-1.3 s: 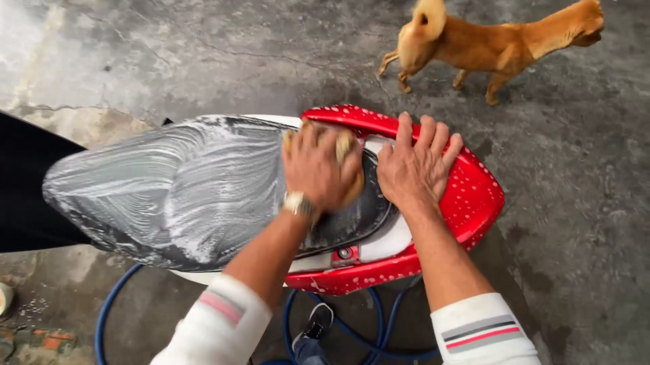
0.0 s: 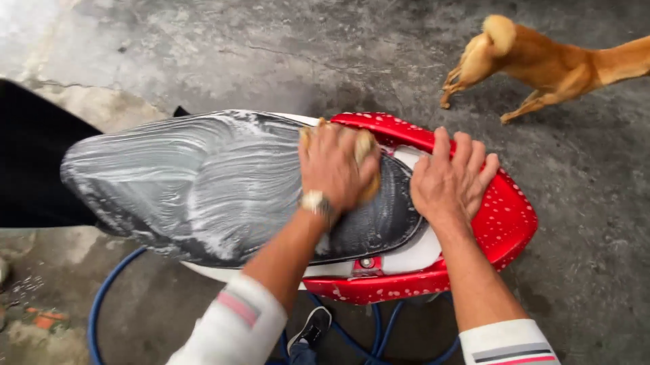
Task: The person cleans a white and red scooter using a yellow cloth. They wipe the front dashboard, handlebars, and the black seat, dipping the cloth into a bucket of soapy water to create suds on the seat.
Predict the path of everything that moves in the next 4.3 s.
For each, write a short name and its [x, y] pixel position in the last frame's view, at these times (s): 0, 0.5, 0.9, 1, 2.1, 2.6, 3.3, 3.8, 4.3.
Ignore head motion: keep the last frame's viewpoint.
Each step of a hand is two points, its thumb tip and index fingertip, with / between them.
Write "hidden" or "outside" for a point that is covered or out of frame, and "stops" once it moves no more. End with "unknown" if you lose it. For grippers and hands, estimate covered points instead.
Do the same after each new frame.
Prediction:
yellow cloth: [347, 160] [338, 209] [331, 200] [326, 210] [345, 183] [360, 215] [377, 190] [364, 214] [342, 202]
left hand: [375, 155]/[358, 136] [368, 213]/[356, 192] [363, 198]/[348, 179] [358, 207]/[345, 190] [375, 184]/[356, 167] [390, 218]/[375, 199] [404, 191]/[387, 169] [395, 224]/[380, 202] [367, 212]/[356, 187]

